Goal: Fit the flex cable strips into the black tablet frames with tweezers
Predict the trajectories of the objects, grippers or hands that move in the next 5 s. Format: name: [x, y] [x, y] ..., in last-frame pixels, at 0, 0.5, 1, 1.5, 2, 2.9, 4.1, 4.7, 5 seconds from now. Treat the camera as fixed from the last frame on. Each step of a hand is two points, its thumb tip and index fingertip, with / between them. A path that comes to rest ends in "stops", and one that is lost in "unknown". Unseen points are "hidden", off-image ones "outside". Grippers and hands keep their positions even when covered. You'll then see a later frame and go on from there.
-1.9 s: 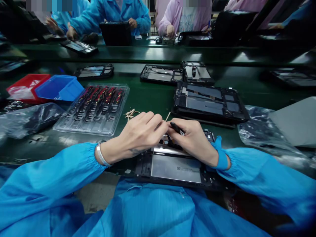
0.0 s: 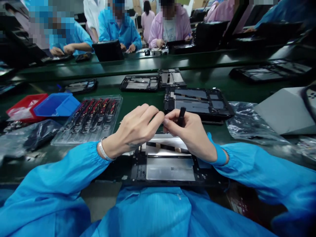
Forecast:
black tweezers: [181, 117] [179, 124] [176, 131] [184, 123] [185, 131] [197, 133] [198, 132] [195, 133] [194, 133]
black flex cable strip: [164, 122] [156, 135] [148, 147] [158, 126] [156, 131] [176, 135] stops
left hand: [162, 117]/[161, 119] [109, 181]/[114, 178] [119, 182]/[124, 173] [153, 130]/[148, 136] [150, 134]/[152, 133] [161, 140]/[164, 137] [162, 140]/[168, 137] [162, 139]/[170, 135] [162, 138]/[170, 135]

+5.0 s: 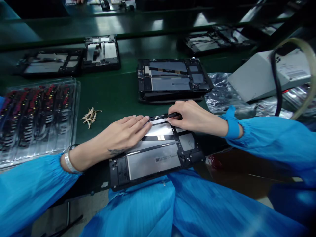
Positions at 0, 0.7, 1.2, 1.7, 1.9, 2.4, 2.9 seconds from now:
black tweezers: [175, 116] [186, 187] [169, 175] outside [274, 136] [281, 171] hidden
black tablet frame: [155, 149] [153, 148] [150, 143] hidden [219, 95] [177, 118] [239, 59]
left hand: [140, 131]/[150, 124] [156, 118]/[157, 118] [155, 116]/[157, 112] [142, 117]/[139, 113] [146, 130]/[130, 134] [139, 103]/[127, 125] [143, 115]/[136, 106]
right hand: [169, 119]/[172, 121] [185, 213]/[144, 183] [158, 187]/[142, 180] [246, 131]/[274, 115] [234, 116]/[244, 96] [206, 116]/[199, 101] unknown

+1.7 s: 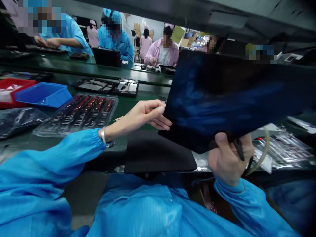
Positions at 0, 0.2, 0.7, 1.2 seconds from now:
black tweezers: [238, 147] [226, 138] [222, 143] [216, 151]
black tablet frame: [230, 99] [201, 116] [181, 129] [205, 104]
left hand: [171, 111]/[166, 114] [169, 119]/[160, 122] [163, 114]/[153, 124] [163, 120]/[159, 116]
right hand: [213, 132]/[221, 125] [209, 127]/[212, 119] [197, 129]/[194, 121] [188, 147]/[186, 132]

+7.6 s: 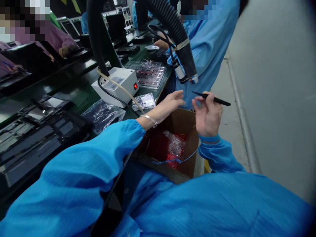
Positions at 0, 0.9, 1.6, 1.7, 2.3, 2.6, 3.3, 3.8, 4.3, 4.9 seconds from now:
black tweezers: [211, 98] hidden [0, 215] outside [1, 216] [2, 215] outside hidden hidden hidden
left hand: [180, 102]/[185, 91] outside/[25, 225] outside/[38, 222] outside/[37, 222] outside/[37, 222] outside/[38, 221] outside/[37, 221] outside outside outside

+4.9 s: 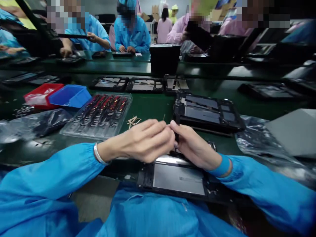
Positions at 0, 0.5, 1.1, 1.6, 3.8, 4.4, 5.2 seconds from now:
black tweezers: hidden [186, 126] [186, 128] [185, 126] [196, 137] [200, 130] [205, 144]
black flex cable strip: [168, 127] [173, 133] [171, 132] [169, 130] [166, 151] [177, 129] [181, 142]
beige backing paper strip: [164, 118] [170, 120] [146, 110] hidden hidden hidden hidden
left hand: [165, 137]/[167, 133] [169, 136]/[171, 134] [142, 114]/[142, 117] [162, 121]/[164, 120] [125, 182]/[130, 174] [175, 132]/[169, 135] [164, 137]/[163, 140]
right hand: [170, 122]/[167, 132] [169, 129]/[169, 130] [170, 131]/[169, 133] [167, 130]/[169, 132] [176, 140]/[177, 142] [181, 131]/[177, 134] [196, 145]/[197, 149]

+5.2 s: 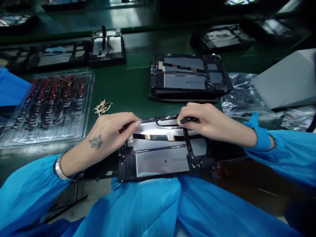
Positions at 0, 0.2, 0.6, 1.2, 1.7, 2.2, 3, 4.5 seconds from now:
black tweezers: [189, 120] [190, 117] [188, 117] [188, 116] [189, 117] [190, 115] [187, 118] outside
black tablet frame: [164, 149] [164, 149] [164, 149] [164, 149] [164, 149] [164, 149] [164, 149] [268, 118]
black flex cable strip: [160, 124] [163, 123] [166, 123] [167, 122] [168, 122] [169, 121] [169, 121] hidden
left hand: [139, 123]/[139, 126] [144, 126]/[146, 126] [149, 133]/[155, 127] [152, 133]/[155, 128] [151, 128]/[156, 126] [152, 130]/[160, 123] [149, 132]/[162, 125] [166, 94]/[163, 101]
right hand: [179, 123]/[180, 127] [180, 121]/[181, 124] [181, 121]/[182, 123] [181, 120]/[182, 123] [180, 120]/[182, 122] [180, 118]/[183, 122] [181, 120]/[184, 122] [244, 158]/[253, 149]

